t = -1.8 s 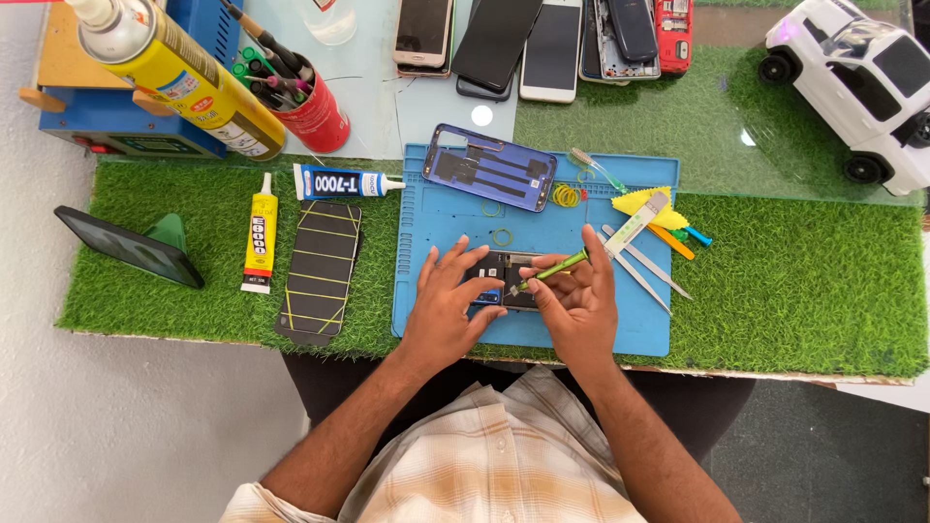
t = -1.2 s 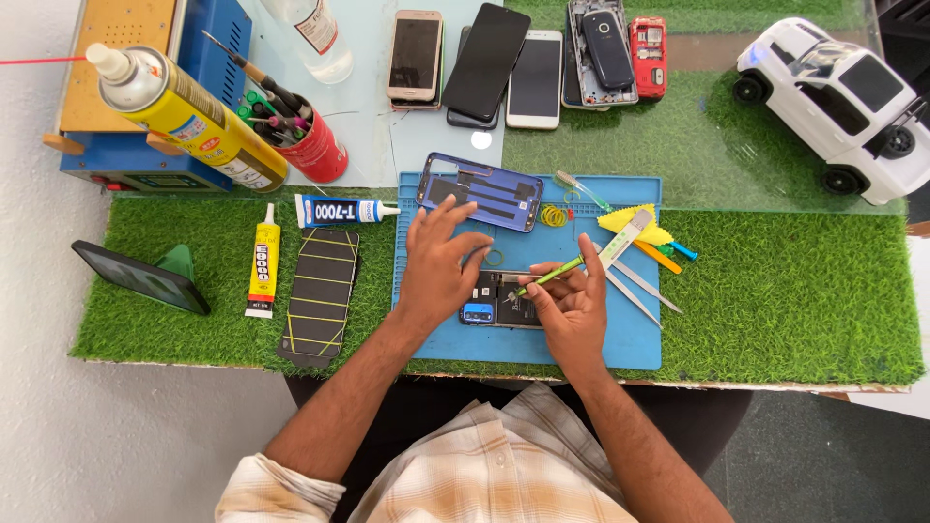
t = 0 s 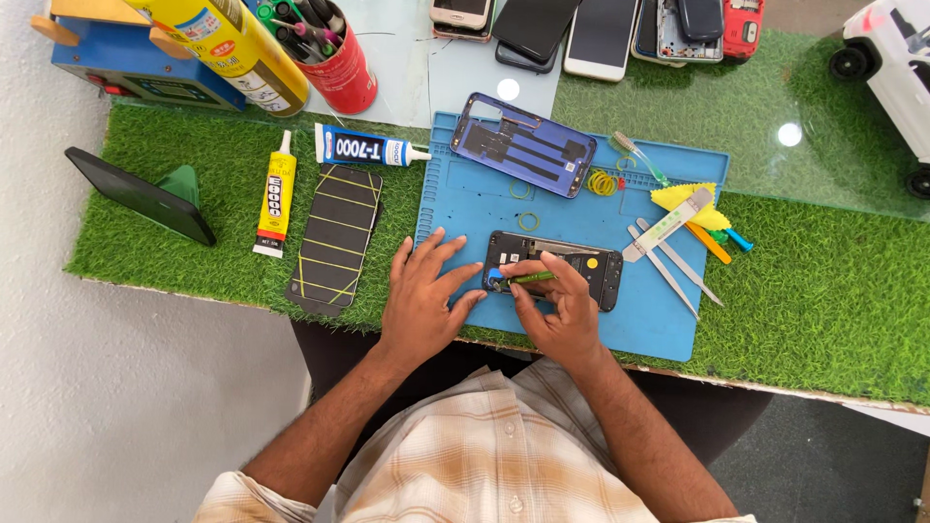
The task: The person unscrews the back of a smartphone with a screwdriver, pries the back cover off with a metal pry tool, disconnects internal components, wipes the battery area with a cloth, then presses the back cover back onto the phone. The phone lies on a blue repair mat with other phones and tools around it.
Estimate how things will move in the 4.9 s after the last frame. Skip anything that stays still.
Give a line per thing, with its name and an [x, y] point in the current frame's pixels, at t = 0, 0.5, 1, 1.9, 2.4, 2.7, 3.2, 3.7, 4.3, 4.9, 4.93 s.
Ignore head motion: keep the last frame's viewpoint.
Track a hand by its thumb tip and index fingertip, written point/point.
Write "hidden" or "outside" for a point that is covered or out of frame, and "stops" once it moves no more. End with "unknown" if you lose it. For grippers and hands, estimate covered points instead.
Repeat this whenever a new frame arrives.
left hand: [481, 298]/[476, 269] [477, 293]/[477, 266] [477, 290]/[475, 265] [472, 285]/[480, 267] [474, 285]/[489, 274] [474, 280]/[482, 269] [472, 283]/[487, 272] [476, 290]/[484, 271] [476, 284]/[485, 268] [465, 276]/[485, 267] [464, 276]/[484, 267]
right hand: [517, 291]/[547, 253] [488, 302]/[484, 282] [484, 297]/[463, 282] [479, 303]/[469, 275] [489, 296]/[468, 289] [477, 304]/[468, 280] [493, 300]/[468, 292] [481, 301]/[462, 291] [485, 289]/[470, 281] [485, 293]/[483, 279] [489, 290]/[485, 277]

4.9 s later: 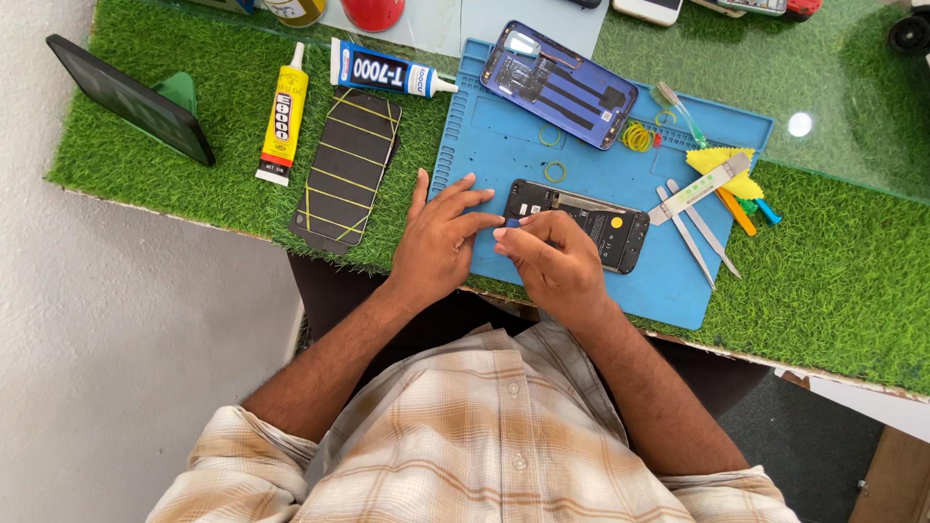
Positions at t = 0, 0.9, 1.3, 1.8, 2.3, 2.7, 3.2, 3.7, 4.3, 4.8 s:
green precision screwdriver: hidden [565, 214] [592, 222] [626, 223] [616, 230] [602, 235] [600, 224] [586, 237] [704, 263] [663, 287]
left hand: [473, 230]/[494, 223] [503, 252]/[505, 228] [523, 255]/[520, 248] [548, 377]/[548, 354] [570, 387]/[563, 357] outside unknown
right hand: [500, 246]/[500, 231] [546, 222]/[594, 169] [588, 222]/[647, 174] [627, 221]/[683, 181] [615, 226]/[666, 185] [604, 232]/[651, 189] [599, 233]/[644, 189] [588, 238]/[629, 193] [709, 263]/[774, 248] [659, 290]/[713, 273]

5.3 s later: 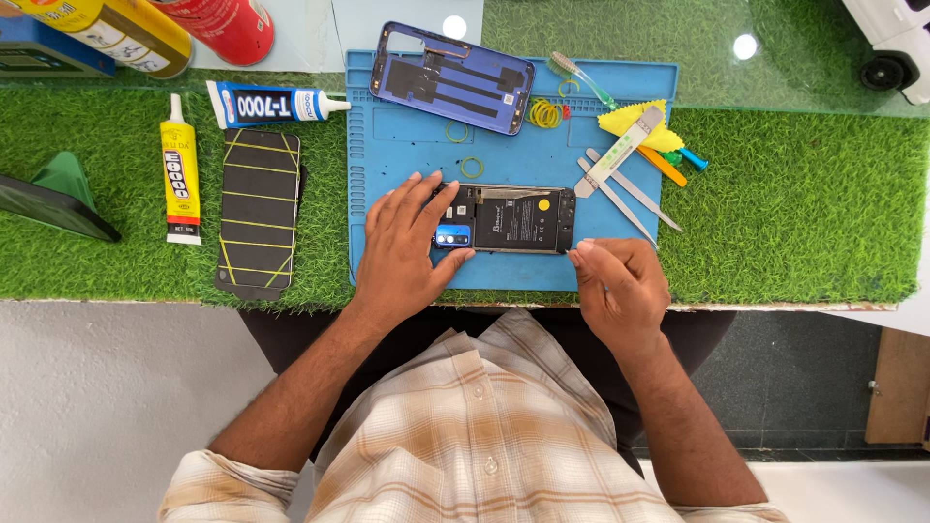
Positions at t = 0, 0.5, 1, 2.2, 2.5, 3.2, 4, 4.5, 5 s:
green precision screwdriver: [581, 256] [582, 249] [594, 252] [602, 254] [598, 255] stops
left hand: [470, 257]/[451, 187] [470, 256]/[451, 185] [470, 255]/[437, 173] [474, 258]/[450, 181] stops
right hand: [569, 253]/[581, 241] [576, 249]/[590, 230] [586, 253]/[604, 230] [582, 255]/[617, 234] [582, 260]/[613, 240] [586, 265]/[609, 241] [592, 257]/[602, 230] [590, 262]/[605, 231] [593, 253]/[612, 228]

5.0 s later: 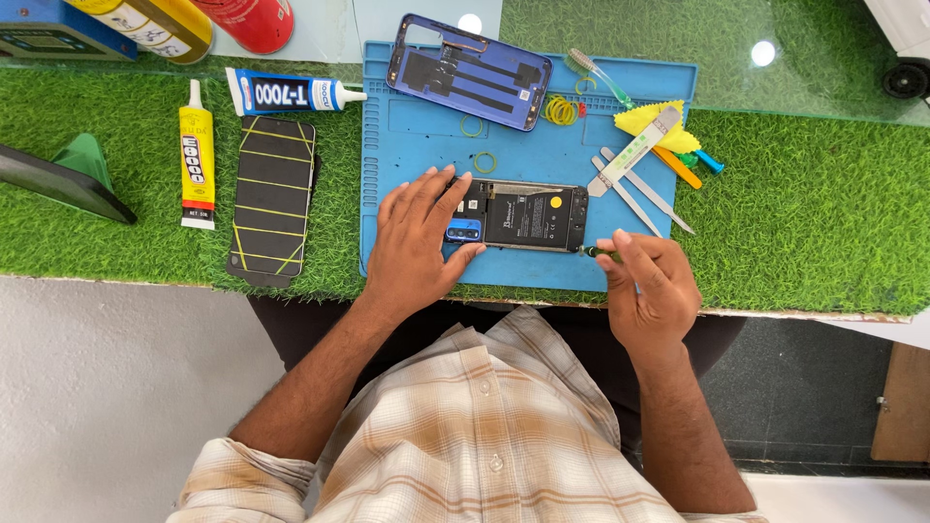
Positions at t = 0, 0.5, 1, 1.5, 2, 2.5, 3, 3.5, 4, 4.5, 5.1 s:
green precision screwdriver: [602, 253] [604, 245] [626, 242] [609, 240] [633, 222] [628, 234] [616, 231] [597, 213] [601, 212] [600, 210] [606, 215]
left hand: [483, 252]/[465, 178] [483, 251]/[469, 185] [507, 276]/[510, 253] [534, 255]/[528, 243] [481, 127]/[458, 94] [488, 264]/[465, 190] [493, 259]/[470, 186] stops
right hand: [601, 253]/[622, 227] [602, 254]/[628, 222] [609, 246]/[670, 203] [604, 246]/[676, 199] [623, 226]/[700, 198] [613, 237]/[684, 215] [606, 231]/[650, 213] [573, 212]/[601, 184] [584, 212]/[607, 185] [589, 216]/[610, 180] [592, 216]/[612, 185]

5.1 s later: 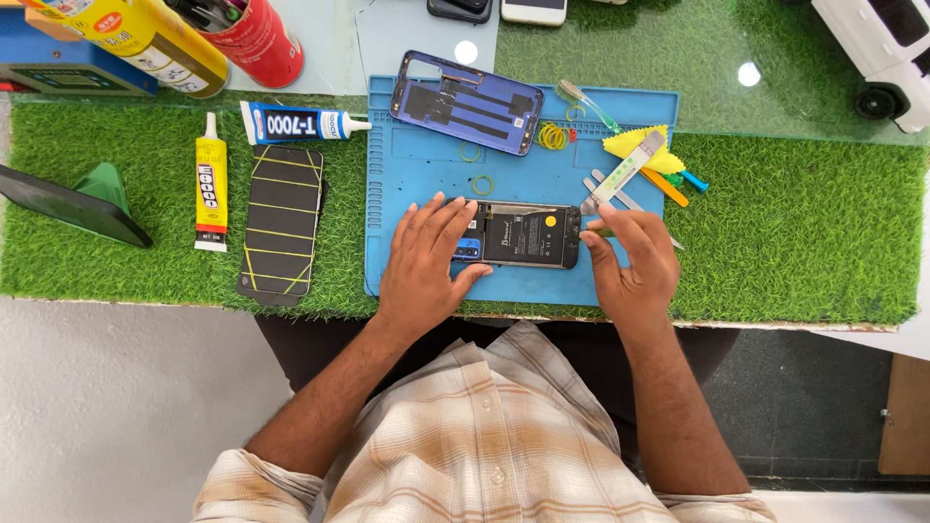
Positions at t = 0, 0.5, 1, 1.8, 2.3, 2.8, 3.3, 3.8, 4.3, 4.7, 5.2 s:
green precision screwdriver: [600, 232] [602, 235] [602, 227] [618, 227] [624, 228] [628, 230] [626, 231] [624, 234] [615, 226] [608, 235] [593, 228]
yellow spray can: [145, 39] [145, 39] [145, 39] [145, 39] [128, 30] [103, 16] stops
right hand: [587, 234]/[605, 204] [595, 236]/[617, 210] [594, 233]/[621, 192] [607, 235]/[646, 195] [616, 236]/[654, 198] [622, 240]/[662, 199] [619, 241]/[659, 200] [613, 231]/[646, 208] [607, 232]/[639, 197] [602, 233]/[618, 204] [587, 238]/[603, 200]

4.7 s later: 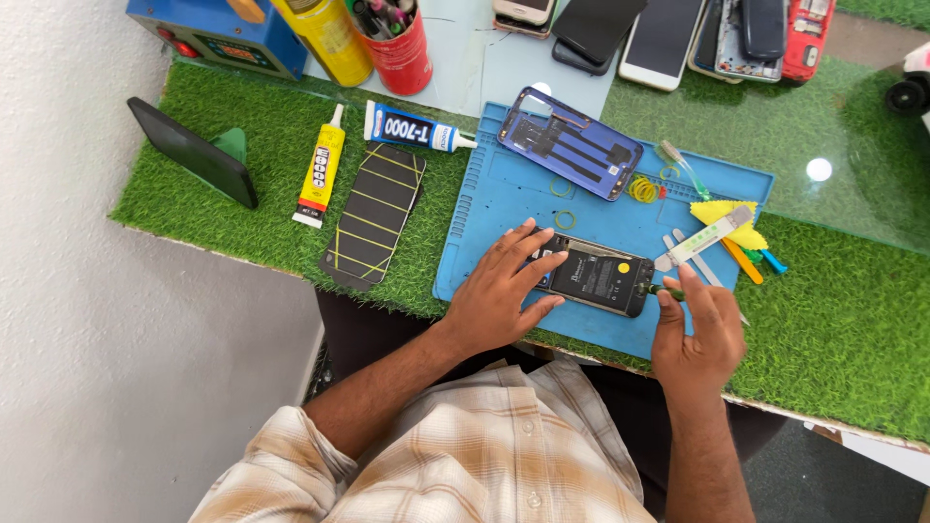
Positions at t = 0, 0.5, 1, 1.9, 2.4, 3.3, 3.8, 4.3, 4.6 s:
green precision screwdriver: [668, 293] [655, 283] [654, 282] [661, 281] [699, 270] [674, 264] [658, 267] [692, 297] [679, 299]
left hand: [559, 303]/[561, 257] [543, 298]/[550, 263] [540, 297]/[548, 265] [539, 297]/[548, 266] [540, 298]/[550, 267] [552, 237]/[551, 227] [568, 264]/[565, 254] [533, 274]/[526, 226] [534, 278]/[525, 227]
right hand: [661, 290]/[686, 266] [646, 292]/[672, 259] [642, 286]/[663, 254] [638, 289]/[711, 251] [681, 276]/[767, 249] [655, 263]/[758, 241] [643, 271]/[741, 246] [667, 298]/[756, 287] [656, 299]/[736, 285]

